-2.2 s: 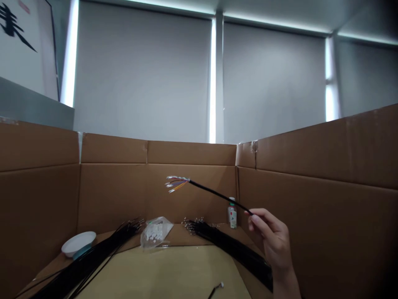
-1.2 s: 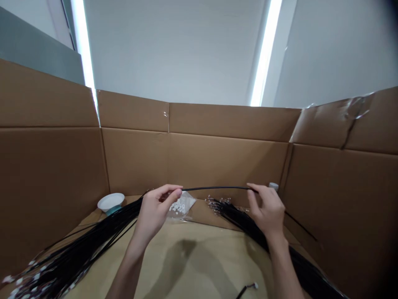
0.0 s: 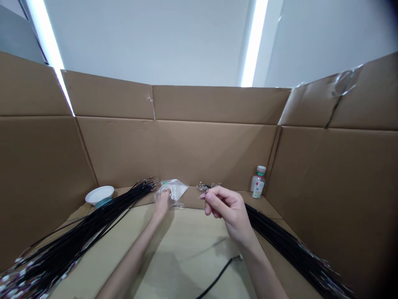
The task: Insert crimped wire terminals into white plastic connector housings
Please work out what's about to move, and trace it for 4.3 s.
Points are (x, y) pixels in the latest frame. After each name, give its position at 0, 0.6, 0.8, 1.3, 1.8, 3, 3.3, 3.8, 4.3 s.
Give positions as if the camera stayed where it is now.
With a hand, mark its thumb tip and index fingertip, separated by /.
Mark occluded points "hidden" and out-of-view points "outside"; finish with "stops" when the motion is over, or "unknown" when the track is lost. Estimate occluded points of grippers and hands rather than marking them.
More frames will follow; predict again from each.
black cable with crimped wire ends: (203, 196) (197, 206) (195, 206) (197, 210) (199, 214) (209, 202) (207, 204) stops
small white connector housing: hidden hidden hidden hidden hidden (184, 207) (189, 211) stops
left hand: (181, 193)/(178, 189) (181, 205)/(190, 195) (180, 205)/(191, 202) (179, 210)/(188, 207) (178, 210)/(182, 217) (185, 203)/(186, 202) (191, 210)/(186, 209) (192, 212)/(189, 210) (192, 213)/(189, 212)
right hand: (205, 192)/(202, 202) (194, 206)/(193, 213) (194, 206)/(191, 214) (194, 213)/(192, 216) (189, 226)/(197, 215) (202, 203)/(206, 223) (200, 204)/(208, 229) (200, 206)/(211, 232) (200, 205)/(211, 233)

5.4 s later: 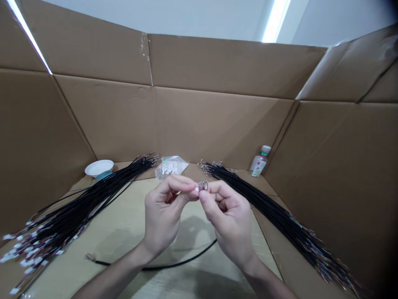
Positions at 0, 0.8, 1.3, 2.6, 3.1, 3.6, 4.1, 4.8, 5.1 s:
black cable with crimped wire ends: (205, 186) (205, 187) (208, 183) (202, 183) (203, 183) (200, 184) (201, 184) (215, 216) (215, 215)
left hand: (199, 188)/(195, 193) (201, 186)/(195, 190) (199, 185)/(193, 188) (191, 197)/(204, 175) (191, 196)/(198, 184) (191, 192)/(195, 183) (191, 196)/(197, 187) (188, 194)/(192, 184) (188, 195)/(197, 181)

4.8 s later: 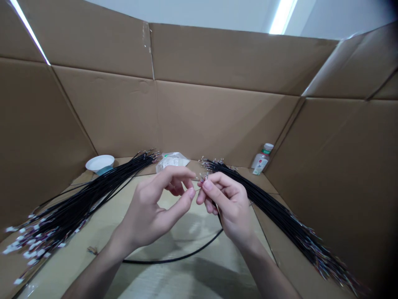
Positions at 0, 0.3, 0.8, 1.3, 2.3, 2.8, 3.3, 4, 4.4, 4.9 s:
black cable with crimped wire ends: (218, 213) (218, 213) (218, 213) (215, 214) (216, 218) (214, 219) (214, 220) (215, 220) (215, 215) (213, 213)
small white connector housing: hidden hidden hidden hidden (198, 189) (201, 194) (200, 191) (199, 191) (199, 187) (195, 181)
left hand: (190, 191)/(195, 181) (190, 192)/(200, 177) (190, 191)/(205, 180) (189, 190)/(194, 195) (198, 185)/(194, 178) (205, 186)/(193, 181) (202, 185)/(189, 180) (200, 189)/(185, 182) (201, 183)/(179, 181) (196, 178)/(175, 172)
right hand: (201, 180)/(201, 191) (200, 181)/(200, 193) (198, 183)/(198, 187) (198, 181)/(199, 184) (202, 187)/(222, 168) (204, 195)/(221, 175) (202, 193)/(220, 174) (203, 197)/(222, 170) (205, 188)/(229, 173) (200, 184)/(220, 163)

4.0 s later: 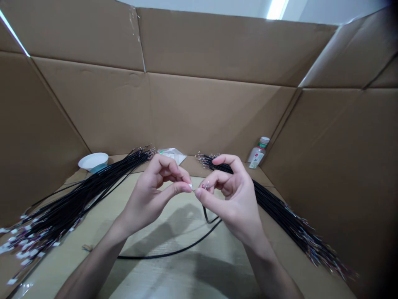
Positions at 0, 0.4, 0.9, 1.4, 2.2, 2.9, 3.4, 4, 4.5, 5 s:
black cable with crimped wire ends: (206, 215) (206, 211) (204, 209) (212, 218) (216, 230) (215, 226) (203, 196) (198, 193) (201, 189) (201, 190)
small white connector housing: (190, 186) (190, 182) (186, 176) (191, 195) (188, 210) (187, 207) hidden hidden hidden hidden
left hand: (191, 185)/(175, 177) (192, 178)/(169, 177) (187, 173)/(164, 168) (182, 194)/(187, 207) (196, 226)/(205, 190) (182, 219)/(207, 190) (193, 207)/(203, 191) (192, 190)/(194, 198) (195, 186)/(198, 194) (196, 187)/(199, 194)
right hand: (194, 193)/(214, 164) (196, 183)/(220, 167) (191, 179)/(212, 157) (203, 179)/(198, 189) (202, 200)/(195, 208) (201, 198)/(199, 195) (200, 198)/(203, 200) (196, 198)/(196, 199) (200, 193)/(199, 194) (200, 191)/(201, 196)

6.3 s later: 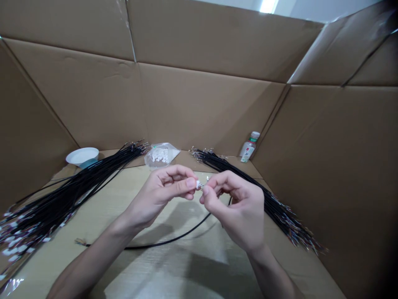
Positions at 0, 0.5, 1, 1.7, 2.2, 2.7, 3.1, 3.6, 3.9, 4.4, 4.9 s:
black cable with crimped wire ends: (206, 184) (205, 184) (205, 185) (201, 180) (199, 182) (210, 202) (208, 204) (201, 206) (202, 207) (200, 205) (200, 203)
small white connector housing: (198, 184) (198, 184) (198, 184) (194, 179) (193, 183) (192, 179) (191, 187) (186, 189) (183, 191) (184, 187) (188, 180)
left hand: (199, 182)/(199, 183) (199, 181)/(199, 183) (199, 181)/(199, 183) (197, 180)/(192, 180) (197, 187)/(188, 186) (187, 181)/(191, 180) (188, 193)/(195, 193) (185, 188)/(194, 172) (180, 182)/(192, 176) (176, 182)/(193, 181) (174, 184)/(188, 184)
right hand: (204, 188)/(205, 195) (204, 189)/(204, 195) (204, 188)/(204, 196) (198, 184)/(197, 190) (198, 188)/(196, 198) (202, 176)/(212, 168) (199, 178)/(200, 180) (191, 184)/(192, 185) (189, 184)/(191, 186) (191, 189)/(194, 186) (190, 181)/(194, 181)

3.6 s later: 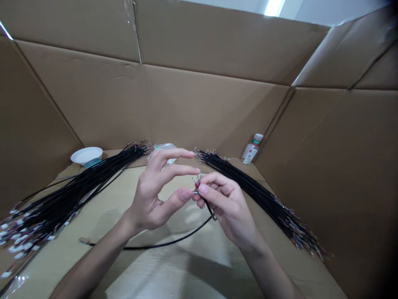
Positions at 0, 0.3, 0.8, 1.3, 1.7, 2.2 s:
small white connector housing: (193, 191) (189, 192) (191, 188) (194, 182) (196, 177) (200, 173)
left hand: (193, 190)/(201, 174) (188, 184)/(199, 178) (183, 183)/(200, 183) (180, 186)/(195, 186) (190, 179)/(193, 180) (194, 179)/(198, 185)
right hand: (198, 186)/(198, 187) (196, 186)/(198, 188) (197, 191)/(200, 188) (197, 183)/(200, 183) (200, 180)/(203, 181) (206, 175)/(208, 178)

